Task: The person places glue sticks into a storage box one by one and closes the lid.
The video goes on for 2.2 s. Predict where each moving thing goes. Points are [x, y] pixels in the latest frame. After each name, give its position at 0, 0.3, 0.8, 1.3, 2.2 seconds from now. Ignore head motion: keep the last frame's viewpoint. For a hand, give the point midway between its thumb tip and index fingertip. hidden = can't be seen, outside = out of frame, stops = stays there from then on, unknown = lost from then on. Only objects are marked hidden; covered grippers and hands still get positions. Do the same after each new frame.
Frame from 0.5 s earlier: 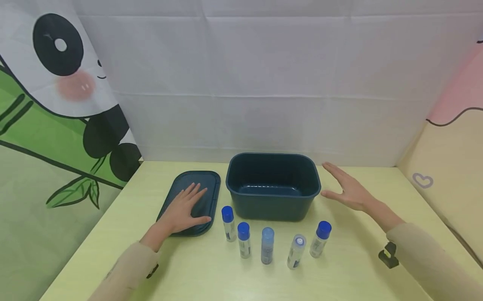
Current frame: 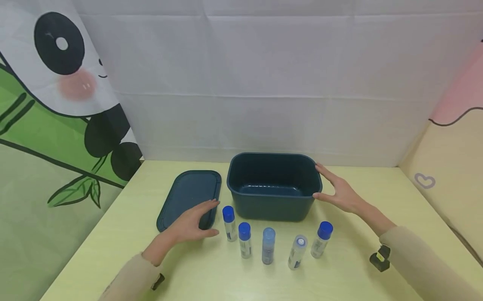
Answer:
white glue stick with blue cap: [229, 224] [229, 224] [230, 223] [233, 221] [228, 187]
left hand: [213, 216] [220, 216] [224, 211] [227, 210] [224, 173]

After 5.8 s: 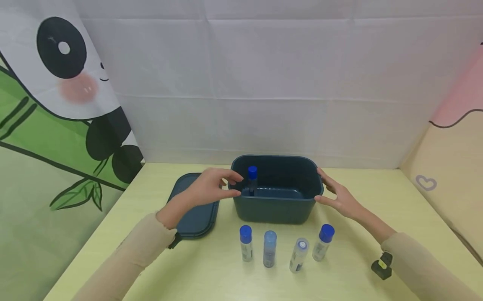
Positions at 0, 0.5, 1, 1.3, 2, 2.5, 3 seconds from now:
white glue stick with blue cap: [247, 243] [247, 243] [247, 243] [248, 243] [246, 183] [253, 180] [251, 184]
left hand: [235, 188] [240, 228] [243, 232] [244, 231] [242, 168] [249, 169] [247, 180]

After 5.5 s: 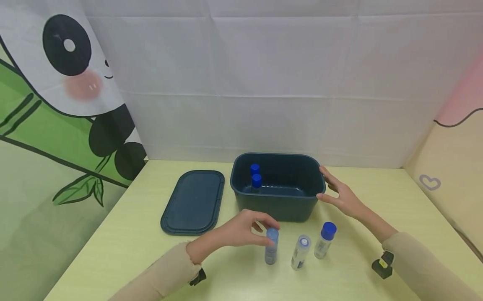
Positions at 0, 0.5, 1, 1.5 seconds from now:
light blue glue stick: [272, 246] [272, 246] [270, 198] [274, 164]
left hand: [270, 235] [270, 234] [265, 180] [270, 147]

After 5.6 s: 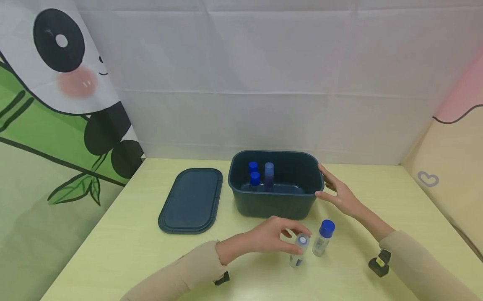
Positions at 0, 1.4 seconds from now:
white glue stick with clear cap: [300, 251] [284, 175]
left hand: [299, 242] [285, 161]

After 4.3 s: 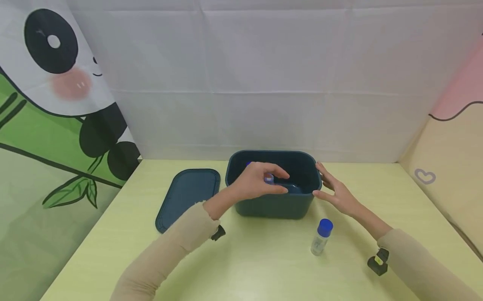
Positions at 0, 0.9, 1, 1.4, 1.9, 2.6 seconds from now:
white glue stick with blue cap: [321, 237] [322, 238] [322, 238] [318, 236] [296, 205] [285, 172]
left hand: [281, 185] [324, 228] [323, 228] [319, 223] [299, 187] [285, 159]

